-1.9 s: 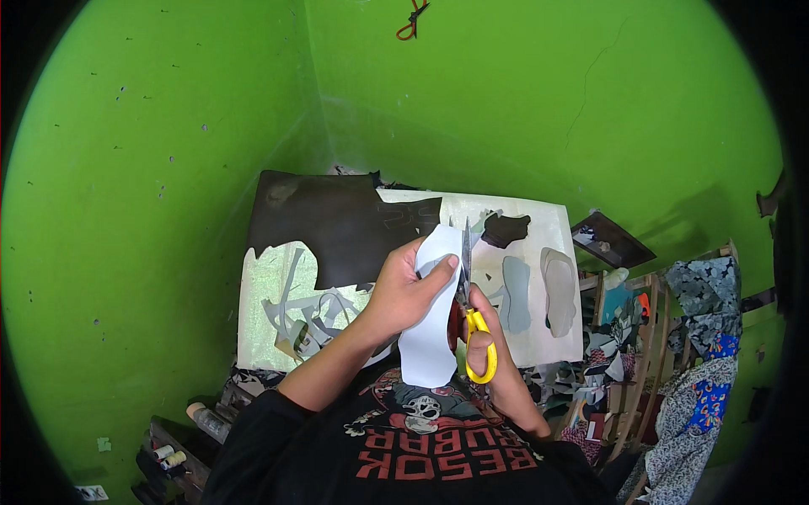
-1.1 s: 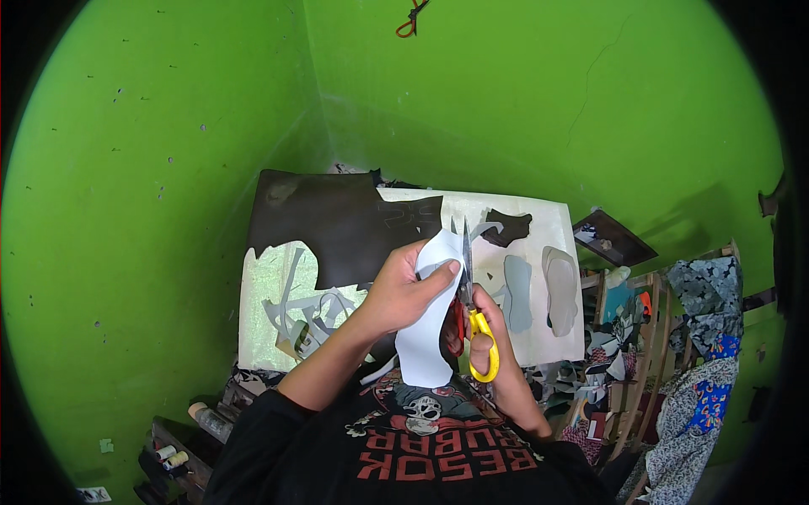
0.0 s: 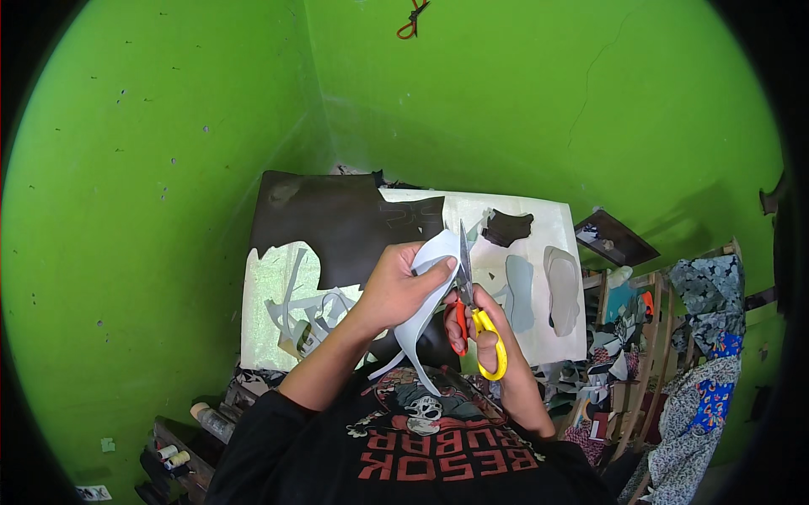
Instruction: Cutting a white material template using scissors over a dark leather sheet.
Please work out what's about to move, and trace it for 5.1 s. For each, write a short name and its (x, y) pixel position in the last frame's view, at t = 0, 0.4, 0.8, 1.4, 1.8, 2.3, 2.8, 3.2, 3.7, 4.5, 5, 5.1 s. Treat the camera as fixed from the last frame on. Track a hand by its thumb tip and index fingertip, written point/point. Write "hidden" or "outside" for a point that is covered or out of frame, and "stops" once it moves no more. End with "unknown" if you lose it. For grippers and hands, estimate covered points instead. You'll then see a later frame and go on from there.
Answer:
white insole cutout: (421, 308) (418, 308) (416, 310) (425, 291) (410, 302) (408, 305) (405, 307) (401, 303) (403, 301) (412, 305) stops
left hand: (454, 262)/(459, 268) (449, 262)/(451, 269) (450, 267)/(449, 275) (445, 257)/(444, 267) (448, 261)/(443, 270) (445, 268)/(441, 276) (447, 278)/(444, 284) (445, 283)/(445, 286) (444, 291)/(446, 295) stops
right hand: (467, 343)/(451, 303) (467, 344)/(451, 304) (464, 338)/(455, 304) (468, 335)/(460, 307) (467, 339)/(459, 310) (466, 335)/(457, 314) (468, 332)/(456, 315) (472, 328)/(460, 322) (475, 322)/(463, 326) (488, 344)/(468, 321) (478, 350)/(469, 320) (480, 350)/(470, 321)

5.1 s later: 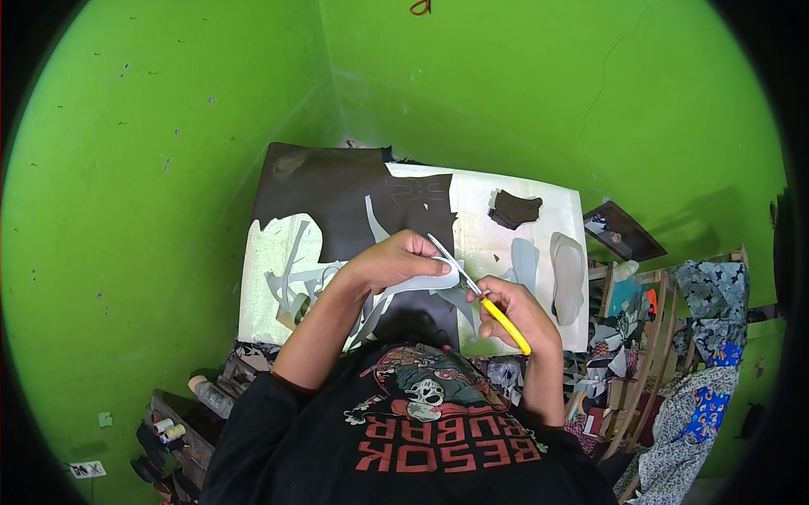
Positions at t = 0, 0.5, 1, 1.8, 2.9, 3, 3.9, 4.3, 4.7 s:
scissors with yellow and red handles: (478, 293) (480, 275) (473, 275) (497, 292) (499, 327) (513, 323) (515, 316) (513, 343) (497, 336)
white insole cutout: (415, 282) (417, 267) (427, 271) (435, 317) (490, 282) (498, 283) (518, 276) (524, 280) (524, 280)
left hand: (450, 271)/(452, 276) (426, 226)/(441, 227) (403, 224)/(416, 205) (396, 328)/(406, 316) (482, 287)/(492, 284) (494, 287)/(497, 279) (503, 275)/(499, 262) (476, 301)/(475, 275) (473, 278)/(472, 275)
right hand: (481, 334)/(472, 302) (468, 285)/(467, 294) (463, 279)/(456, 278) (475, 308)/(485, 300) (479, 330)/(490, 327) (494, 328)/(504, 326) (505, 320)/(518, 319) (504, 356)/(516, 347) (491, 348)/(498, 342)

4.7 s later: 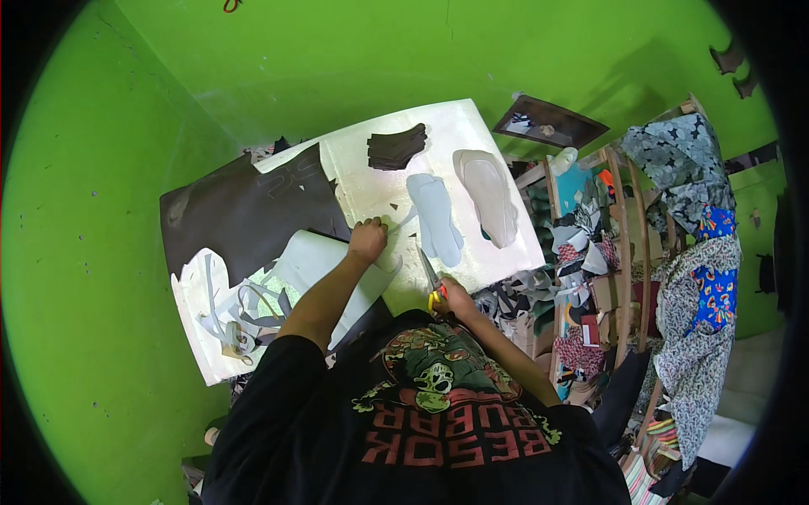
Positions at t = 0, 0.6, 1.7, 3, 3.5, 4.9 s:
scissors with yellow and red handles: (435, 285) (425, 274) (418, 267) (417, 267) (414, 273) (415, 230)
white material sheet with traced outlines: (322, 273) (322, 273) (322, 273) (326, 256) (328, 253) (329, 211)
thin white offcut strip: (401, 223) (342, 205) (250, 294) (251, 301) stops
left hand: (384, 236)/(382, 233) (335, 190)/(337, 188) (274, 321)/(251, 300) (306, 273)/(295, 266) (304, 283)/(293, 269) (308, 253)/(299, 226)
right hand: (433, 300)/(439, 290) (425, 292)/(430, 269) (419, 279)/(424, 260) (422, 284)/(427, 263) (420, 287)/(422, 267) (409, 233)/(414, 234)

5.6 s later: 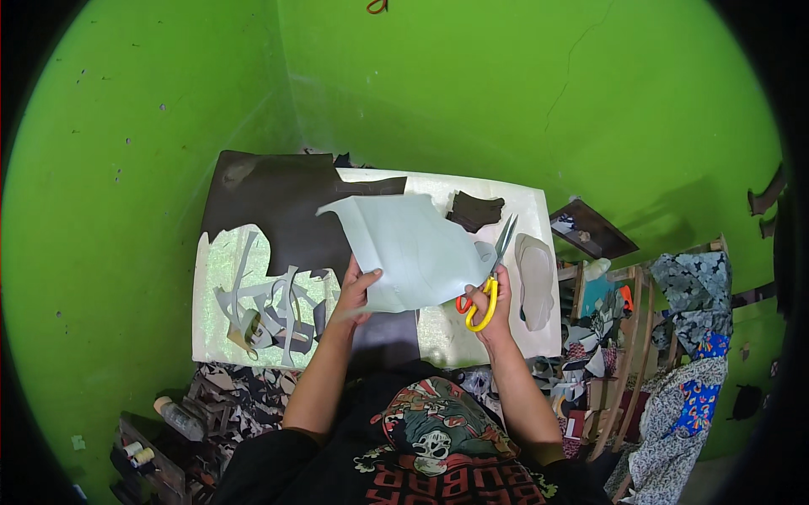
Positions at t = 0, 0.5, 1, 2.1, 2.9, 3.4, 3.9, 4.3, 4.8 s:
scissors with yellow and red handles: (490, 276) (501, 266) (510, 255) (473, 289) (457, 299) (442, 309) (450, 323) (428, 356) (401, 344)
white material sheet with traced outlines: (407, 252) (394, 228) (396, 181) (376, 219) (391, 301) (381, 296) (389, 286) (386, 256) (383, 257)
left hand: (381, 275)/(371, 241) (369, 257)/(366, 235) (373, 210)/(373, 191) (387, 239)/(383, 209) (365, 291)/(351, 275) (354, 296)/(354, 288) (375, 321)/(371, 298) (363, 285)/(362, 271) (368, 298)/(359, 273)
right hand: (467, 289)/(485, 266) (472, 277)/(495, 259) (490, 259)/(504, 249) (461, 291)/(464, 289) (439, 312)/(458, 296) (426, 324)/(443, 308) (432, 327)/(449, 324) (415, 355)/(430, 353) (385, 350)/(396, 347)

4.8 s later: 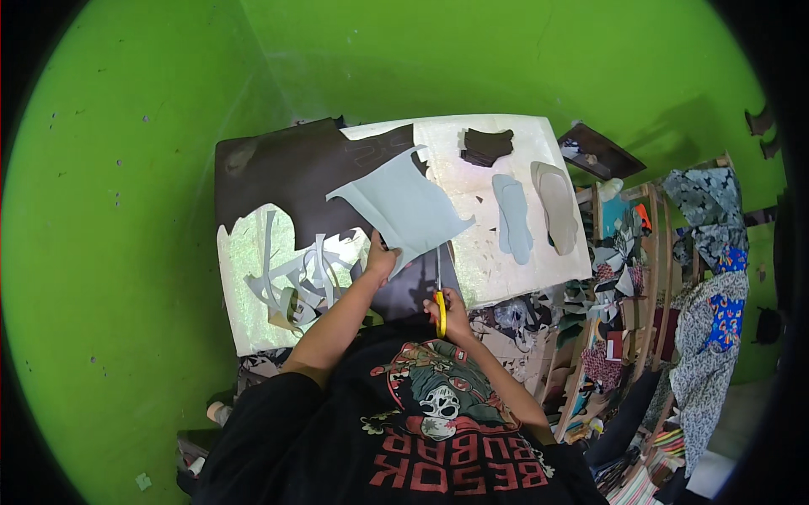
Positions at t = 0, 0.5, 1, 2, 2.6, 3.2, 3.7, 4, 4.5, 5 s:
scissors with yellow and red handles: (440, 289) (436, 286) (443, 290) (434, 304) (437, 299) (450, 287) (446, 278) (447, 266) (439, 253) (457, 243)
white material sheet with traced outlines: (403, 207) (399, 197) (385, 209) (397, 218) (398, 216) (407, 205) (397, 212) (392, 199) (377, 175) (382, 163)
left hand: (397, 251)/(383, 228) (400, 241)/(383, 221) (397, 238)/(382, 225) (409, 260)/(403, 246) (403, 259)/(388, 237) (416, 250)/(395, 218) (413, 246)/(396, 212) (409, 241)/(398, 212) (409, 205)/(394, 188) (428, 202)/(407, 175)
right hand: (426, 298)/(435, 293) (427, 297)/(435, 290) (435, 297)/(444, 292) (426, 310)/(434, 311) (431, 301)/(438, 311) (444, 291)/(447, 298) (438, 291)/(444, 281) (435, 279)/(442, 262) (434, 269)/(432, 258) (454, 263)/(444, 244)

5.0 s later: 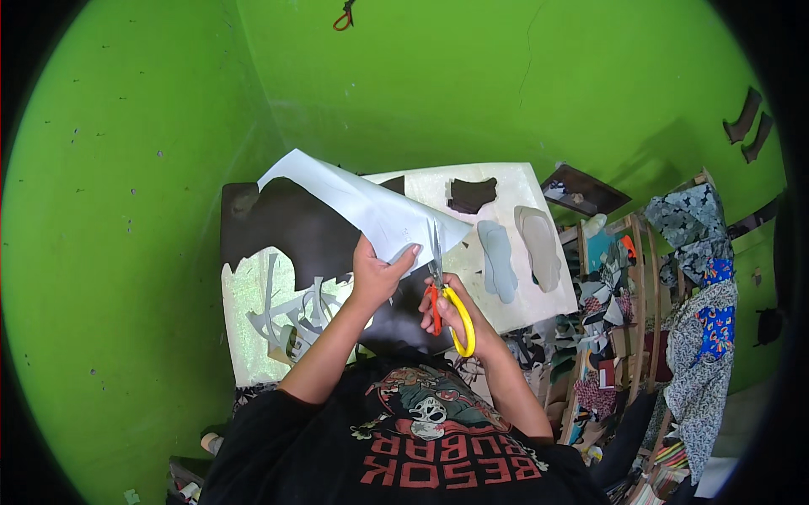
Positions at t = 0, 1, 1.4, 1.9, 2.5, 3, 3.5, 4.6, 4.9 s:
scissors with yellow and red handles: (440, 282) (445, 289) (449, 298) (451, 302) (452, 301) (453, 297) (456, 294) (450, 287) (450, 298)
white material sheet with traced outlines: (374, 212) (354, 197) (360, 203) (366, 218) (364, 216) (365, 211) (366, 207) (360, 194) (383, 207)
left hand: (414, 246)/(396, 223) (424, 242)/(391, 212) (427, 246)/(389, 215) (429, 254)/(388, 225) (431, 254)/(386, 222) (435, 259)/(392, 219) (437, 260)/(393, 218) (421, 235)/(395, 212) (412, 244)/(397, 214)
right hand: (436, 299)/(430, 284) (454, 323)/(428, 285) (458, 340)/(433, 287) (453, 349)/(435, 292) (434, 351)/(437, 294) (435, 337)/(437, 288) (439, 329)/(441, 287) (451, 322)/(440, 281) (451, 328)/(443, 301)

